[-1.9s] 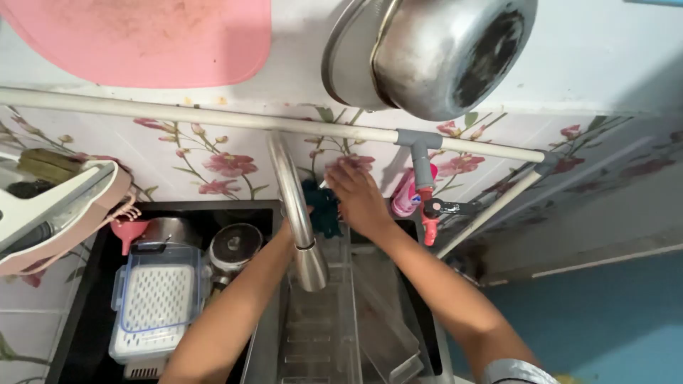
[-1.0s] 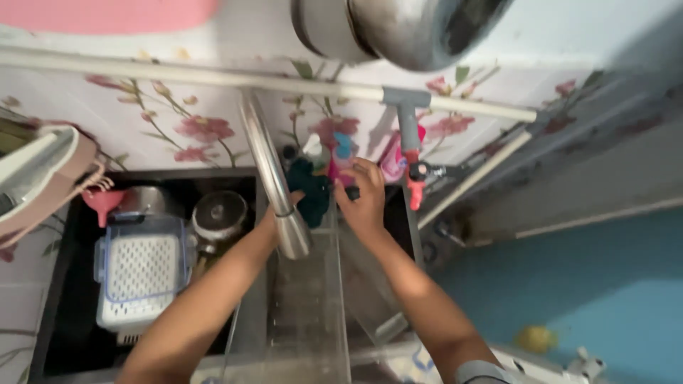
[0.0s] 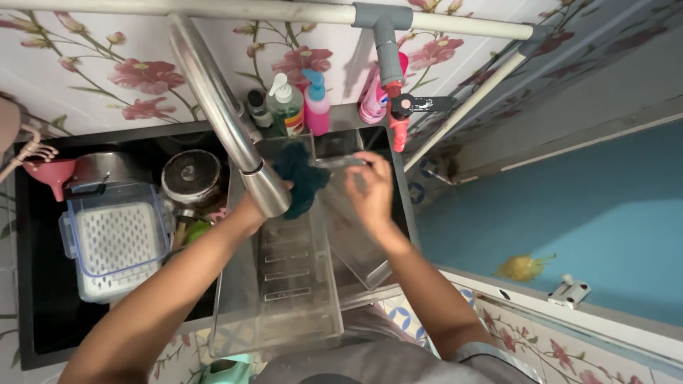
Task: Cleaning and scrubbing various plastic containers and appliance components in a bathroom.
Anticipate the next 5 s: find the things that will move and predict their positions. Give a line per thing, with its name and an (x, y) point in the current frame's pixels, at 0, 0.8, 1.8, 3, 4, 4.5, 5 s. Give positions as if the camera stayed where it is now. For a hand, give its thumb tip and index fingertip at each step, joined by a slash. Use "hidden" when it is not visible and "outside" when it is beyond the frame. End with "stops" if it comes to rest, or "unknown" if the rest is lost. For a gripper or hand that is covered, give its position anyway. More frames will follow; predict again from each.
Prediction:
dark teal scrubbing cloth: (300, 179) (295, 213) (278, 229) (283, 227) (283, 225) (277, 218) (289, 115)
left hand: (291, 186)/(281, 165) (283, 213)/(282, 189) (268, 228)/(278, 213) (281, 227)/(261, 191) (277, 224)/(283, 207) (267, 212)/(261, 191) (272, 105)/(273, 105)
right hand: (350, 179)/(352, 171) (337, 207)/(332, 200) (241, 143)/(230, 138) (288, 208)/(278, 192) (298, 192)/(290, 185) (267, 101)/(263, 87) (270, 68)/(277, 71)

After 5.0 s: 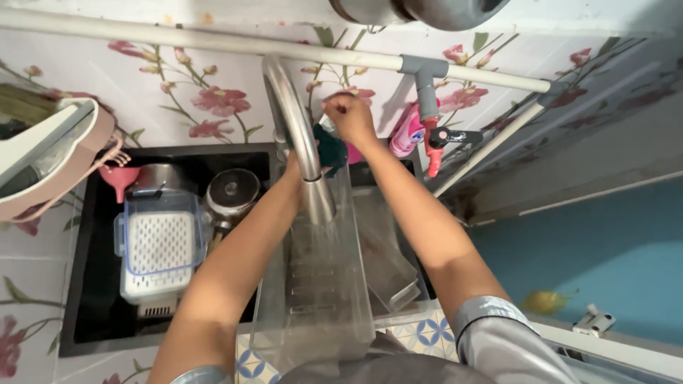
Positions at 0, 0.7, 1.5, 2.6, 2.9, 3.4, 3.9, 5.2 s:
dark teal scrubbing cloth: (330, 149) (325, 143) (319, 256) (329, 280) (316, 288) (292, 355) (303, 347) outside
long clear plastic bin: (315, 272) (315, 272) (315, 272) (315, 272) (315, 272) (307, 290) (303, 296) (353, 320)
left hand: (316, 139)/(316, 139) (301, 134)/(307, 138) (319, 248)/(314, 234) (322, 299)/(317, 259) (317, 308)/(296, 255) (267, 368)/(261, 332) (249, 373)/(252, 337) outside/(317, 376)
right hand: (323, 107)/(328, 110) (321, 107)/(323, 107) (300, 186)/(295, 174) (322, 266)/(316, 256) (325, 315)/(312, 291) (279, 364)/(290, 370) (287, 382)/(315, 359) outside

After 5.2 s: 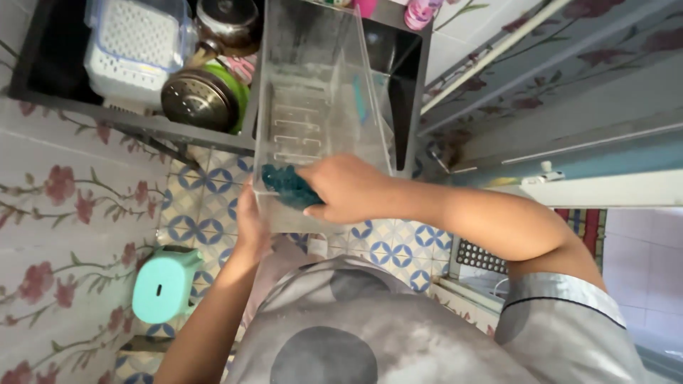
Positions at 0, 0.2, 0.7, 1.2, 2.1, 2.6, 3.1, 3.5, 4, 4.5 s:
dark teal scrubbing cloth: (291, 187) (301, 224) (288, 328) outside outside outside outside outside outside outside
long clear plastic bin: (318, 117) (324, 144) (277, 223) outside outside outside outside outside outside outside
left hand: (253, 184)/(269, 175) (256, 211)/(270, 196) (243, 295)/(237, 261) outside outside outside outside outside outside outside
right hand: (310, 215)/(314, 191) (326, 252)/(328, 228) (324, 344)/(310, 327) outside outside outside outside outside outside outside

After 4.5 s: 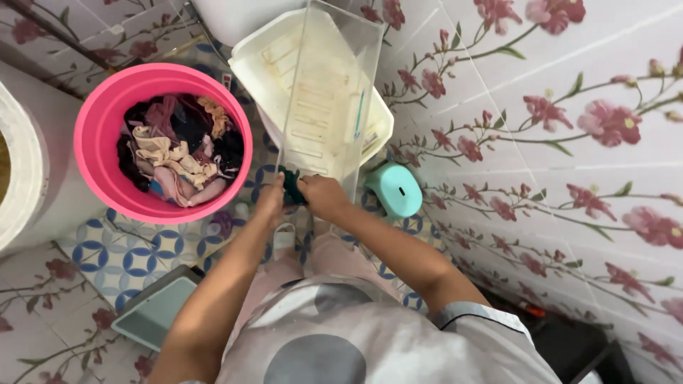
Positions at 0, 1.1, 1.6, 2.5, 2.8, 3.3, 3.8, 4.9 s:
dark teal scrubbing cloth: (291, 185) (315, 59) (308, 67) (325, 74) (308, 74) (321, 90) (311, 80) (308, 144)
left hand: (282, 173)/(290, 180) (284, 180)/(281, 166) (287, 178)/(282, 162) (286, 191)/(279, 178) (283, 186)/(277, 163) (285, 180)/(279, 164) stops
right hand: (305, 200)/(300, 187) (293, 76)/(299, 50) (300, 56)/(306, 53) (322, 76)/(323, 72) (315, 82)/(311, 64) (317, 102)/(323, 99) (303, 89)/(305, 82) (307, 149)/(300, 142)

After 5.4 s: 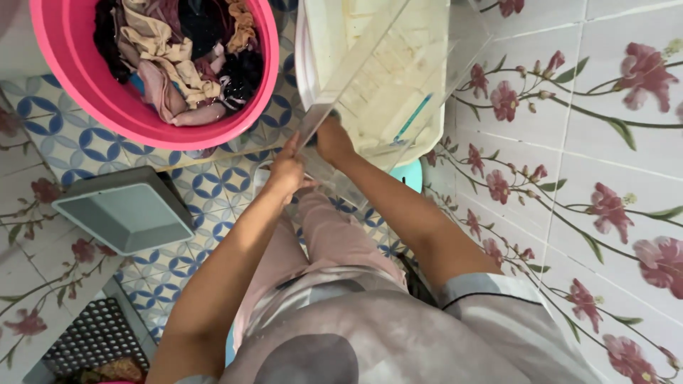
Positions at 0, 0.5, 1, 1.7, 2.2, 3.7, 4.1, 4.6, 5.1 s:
dark teal scrubbing cloth: (326, 124) (334, 151) (341, 150) (347, 143) (351, 131) (342, 163) (351, 164) (378, 171) (341, 166)
left hand: (302, 158)/(298, 130) (302, 158)/(301, 133) (309, 158)/(306, 132) (313, 159)/(310, 132) (321, 163)/(317, 135) (315, 153)/(310, 133) (312, 149)/(311, 132) (311, 151)/(313, 129) (322, 163)/(307, 149)
right hand: (315, 132)/(313, 124) (335, 163)/(328, 158) (340, 173)/(337, 162) (344, 164)/(347, 159) (347, 146)/(349, 135) (330, 153)/(332, 156) (343, 160)/(330, 158) (392, 187)/(372, 179) (349, 175)/(329, 163)

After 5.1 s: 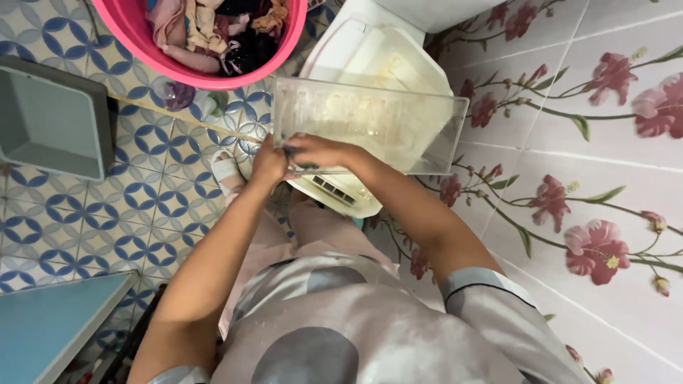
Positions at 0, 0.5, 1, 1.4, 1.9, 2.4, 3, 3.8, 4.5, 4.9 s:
dark teal scrubbing cloth: (297, 157) (296, 147) (392, 167) (387, 172) (352, 140) (367, 148) (402, 168) (431, 159) (397, 157) (451, 125)
long clear plastic bin: (368, 126) (366, 123) (367, 123) (362, 125) (360, 130) (358, 132) (353, 131) stops
left hand: (280, 149)/(273, 133) (282, 158)/(275, 130) (282, 153)/(272, 131) (314, 151)/(321, 153) (311, 160)/(315, 156) (309, 159)/(311, 159) (307, 156)/(311, 147) stops
right hand: (300, 169)/(287, 149) (296, 152)/(295, 149) (398, 174)/(388, 159) (387, 180)/(379, 163) (349, 142)/(351, 134) (364, 146)/(370, 140) (397, 168)/(400, 167) (429, 174)/(422, 170) (403, 157)/(400, 153) (443, 139)/(440, 126)

